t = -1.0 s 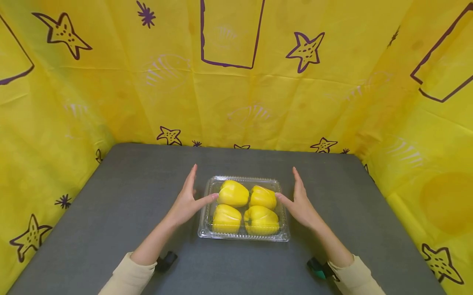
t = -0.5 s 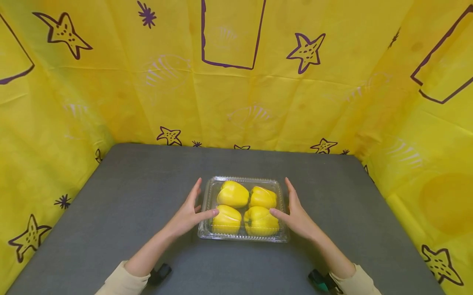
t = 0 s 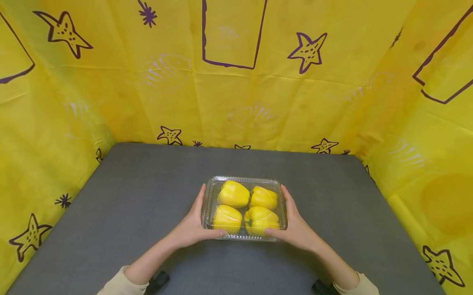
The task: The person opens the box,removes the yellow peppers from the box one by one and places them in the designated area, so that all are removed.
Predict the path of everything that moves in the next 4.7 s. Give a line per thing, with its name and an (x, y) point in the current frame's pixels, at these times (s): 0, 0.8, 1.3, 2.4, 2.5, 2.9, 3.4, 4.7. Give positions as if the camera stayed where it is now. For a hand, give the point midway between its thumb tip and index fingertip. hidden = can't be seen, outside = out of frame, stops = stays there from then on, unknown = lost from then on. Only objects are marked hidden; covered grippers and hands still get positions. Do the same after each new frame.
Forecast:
right hand: (271, 208) (271, 220) unknown

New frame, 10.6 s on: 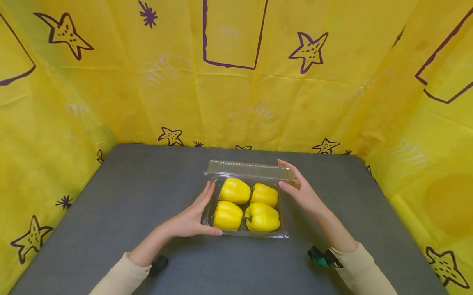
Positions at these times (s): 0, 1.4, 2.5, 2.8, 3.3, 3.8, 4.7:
right hand: (277, 173) (273, 164) (262, 167) (247, 180) (233, 192) (230, 195) (224, 197)

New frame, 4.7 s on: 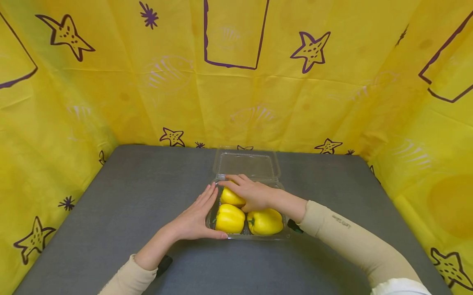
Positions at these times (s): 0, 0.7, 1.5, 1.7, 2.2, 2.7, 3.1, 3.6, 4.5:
yellow bell pepper: (235, 193) (236, 193) (240, 187) (243, 184) (257, 178) (274, 171) (286, 163) (295, 158) (292, 161)
right hand: (225, 198) (227, 197) (234, 186) (238, 183) (252, 175) (269, 170) (283, 162) (294, 158) (291, 160)

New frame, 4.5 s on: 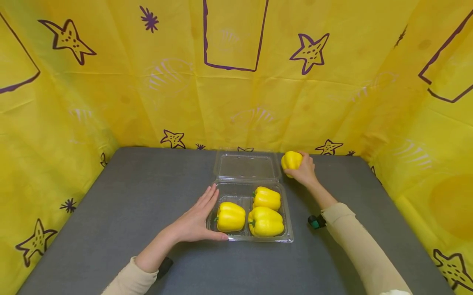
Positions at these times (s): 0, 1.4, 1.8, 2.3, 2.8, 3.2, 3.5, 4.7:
right hand: (291, 162) (290, 165) (293, 163) (290, 159) (271, 163) (258, 170) (244, 183) (225, 216)

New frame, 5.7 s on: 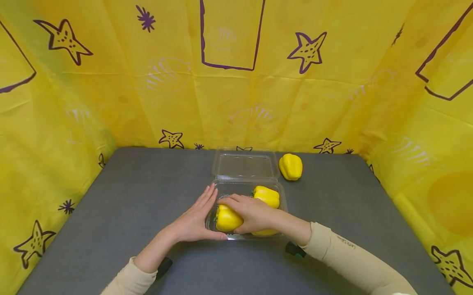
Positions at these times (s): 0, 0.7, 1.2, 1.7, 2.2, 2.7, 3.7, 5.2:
yellow bell pepper: (230, 217) (232, 212) (239, 202) (247, 194) (260, 184) (275, 175) (305, 166) (315, 168)
right hand: (223, 219) (226, 213) (233, 203) (242, 195) (255, 183) (272, 174) (305, 163) (314, 165)

